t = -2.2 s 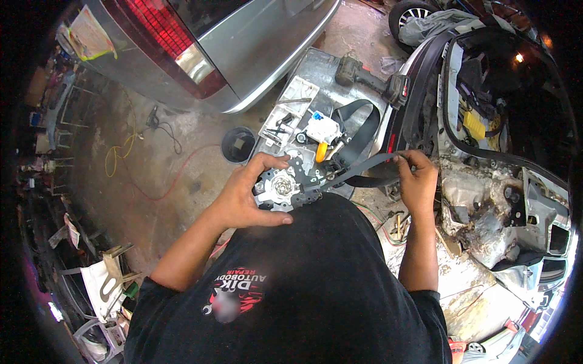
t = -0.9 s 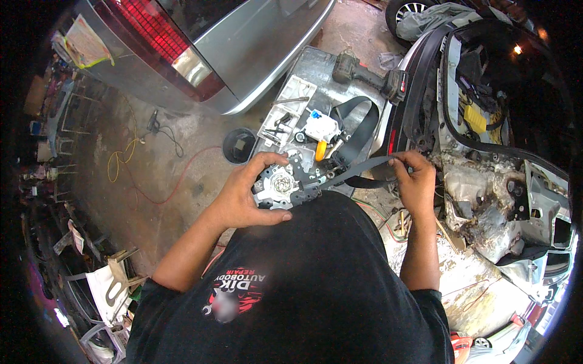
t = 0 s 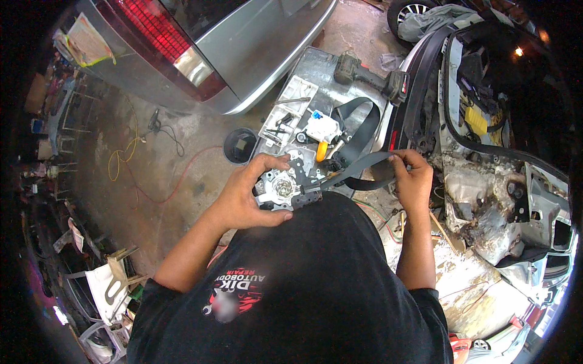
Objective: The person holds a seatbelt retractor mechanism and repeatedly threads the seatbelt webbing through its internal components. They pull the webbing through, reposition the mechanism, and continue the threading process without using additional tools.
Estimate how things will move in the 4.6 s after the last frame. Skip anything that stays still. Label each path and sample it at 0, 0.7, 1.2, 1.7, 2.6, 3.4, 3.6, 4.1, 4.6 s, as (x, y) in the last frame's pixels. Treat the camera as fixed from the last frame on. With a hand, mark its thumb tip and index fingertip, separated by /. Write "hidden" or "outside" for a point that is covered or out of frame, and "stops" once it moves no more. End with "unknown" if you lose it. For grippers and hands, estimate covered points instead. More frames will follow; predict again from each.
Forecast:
dark grey seatbelt webbing: (362, 164) (366, 162) (356, 171) (341, 184) (353, 173) (356, 171) (348, 177) (354, 149) (358, 166)
right hand: (394, 157)/(394, 155) (407, 151)/(407, 154) (380, 169)/(381, 166) (354, 188)/(358, 184) (377, 172)/(380, 172) (387, 169)/(383, 160) (377, 178)/(371, 169) (340, 192)/(343, 181) (392, 160)/(394, 158)

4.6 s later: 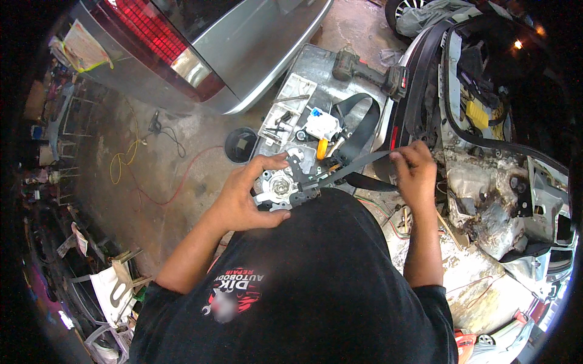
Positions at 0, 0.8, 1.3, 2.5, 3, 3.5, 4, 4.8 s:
seatbelt retractor mechanism: (286, 186) (289, 180) (244, 146) (54, 135) hidden (69, 41) (265, 116) (285, 200)
dark grey seatbelt webbing: (359, 163) (348, 168) (332, 147) (244, 108) (201, 86) (249, 128) (300, 154) (305, 150)
small white plastic lever: hidden hidden hidden hidden hidden hidden (356, 145) (357, 165)
left hand: (282, 215)/(283, 166) (283, 212)/(288, 154) (245, 183)/(245, 116) (47, 182)/(53, 99) unknown
right hand: (393, 156)/(395, 155) (356, 182)/(357, 156) (352, 154)/(351, 146) (370, 117)/(375, 117) (356, 123)/(356, 120) (350, 152)/(353, 117) (361, 151)/(353, 135) (362, 171)/(343, 151)

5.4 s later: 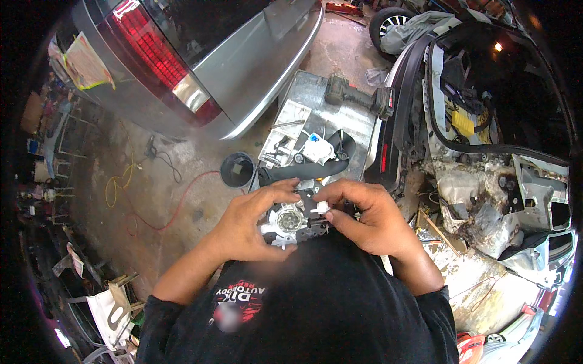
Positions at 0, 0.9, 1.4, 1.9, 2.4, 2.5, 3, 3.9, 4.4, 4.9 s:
seatbelt retractor mechanism: (292, 221) (297, 216) (297, 215) (288, 221) (290, 220) (293, 220) (298, 215) (298, 216) (262, 237) (263, 256)
small white plastic lever: (322, 207) (311, 201) (324, 197) (325, 206) (329, 202) (333, 198) (341, 183) (358, 189) (392, 162) hidden
left hand: (288, 245)/(295, 198) (295, 239)/(301, 192) (294, 241)/(299, 192) (284, 247)/(288, 199) (284, 250)/(292, 196) (286, 250)/(295, 195) (290, 244)/(301, 190) (291, 244)/(301, 191) (267, 265)/(265, 216) (270, 281)/(263, 237)
right hand: (330, 213)/(320, 199) (322, 211)/(312, 193) (329, 208)/(327, 189) (329, 216)/(326, 198) (336, 207)/(324, 191) (341, 199)/(326, 188) (353, 178)/(332, 177) (379, 181)/(344, 185) (399, 159)/(385, 156) (346, 131)/(344, 123)

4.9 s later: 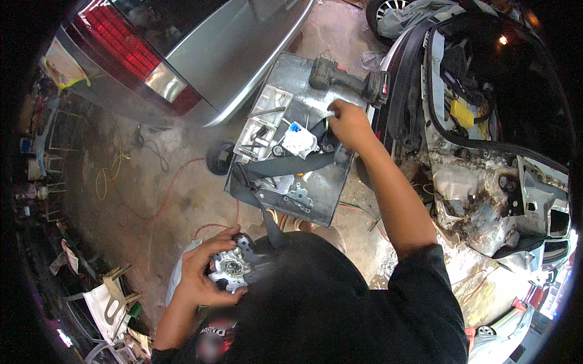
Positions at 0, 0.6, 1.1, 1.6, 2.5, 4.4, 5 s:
seatbelt retractor mechanism: (234, 264) (112, 188) (154, 164) hidden (217, 148) (275, 224) (278, 223)
dark grey seatbelt webbing: (278, 167) (228, 141) (293, 109) (323, 72) (294, 107) (310, 125) (310, 125)
small white plastic lever: hidden hidden hidden hidden hidden (344, 223) (308, 210)
left hand: (244, 290)/(233, 245) (97, 234)/(72, 135) (121, 274)/(78, 84) unknown
right hand: (332, 119)/(331, 110) (335, 114)/(327, 106) (350, 121)/(342, 106) (343, 158)/(334, 137) (343, 113)/(357, 102) (354, 222)/(350, 212) (317, 206)/(309, 207)

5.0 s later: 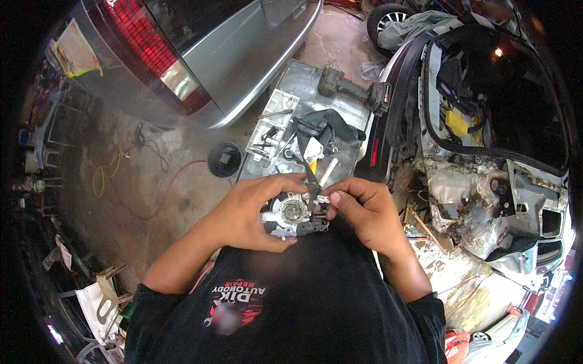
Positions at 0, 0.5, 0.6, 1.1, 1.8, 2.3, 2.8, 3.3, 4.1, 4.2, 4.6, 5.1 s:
small white plastic lever: (322, 199) (321, 202) (321, 202) (317, 207) (308, 211) (310, 209) (312, 210) hidden hidden hidden hidden hidden
right hand: (331, 196)/(323, 198) (326, 196)/(322, 197) (324, 199)/(321, 197) (325, 208)/(327, 201) (311, 221)/(320, 214) (315, 218)/(322, 207) (319, 219)/(321, 206) (320, 223)/(318, 211) (319, 226)/(319, 212) (319, 226)/(320, 213) (318, 224)/(321, 208) (317, 229)/(323, 215)

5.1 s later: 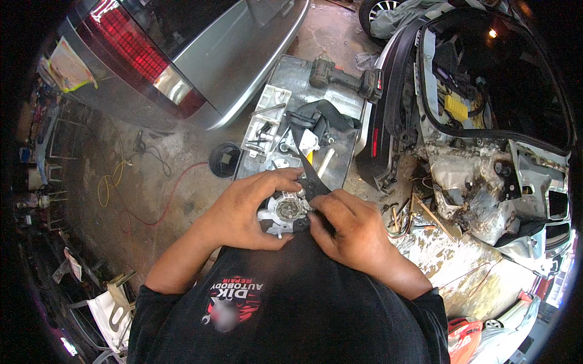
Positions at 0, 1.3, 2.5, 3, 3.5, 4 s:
right hand: (312, 220)/(317, 206) (316, 213)/(321, 199) (315, 210)/(316, 188) (315, 208)/(318, 192) (314, 205)/(323, 194) (311, 204)/(319, 195)

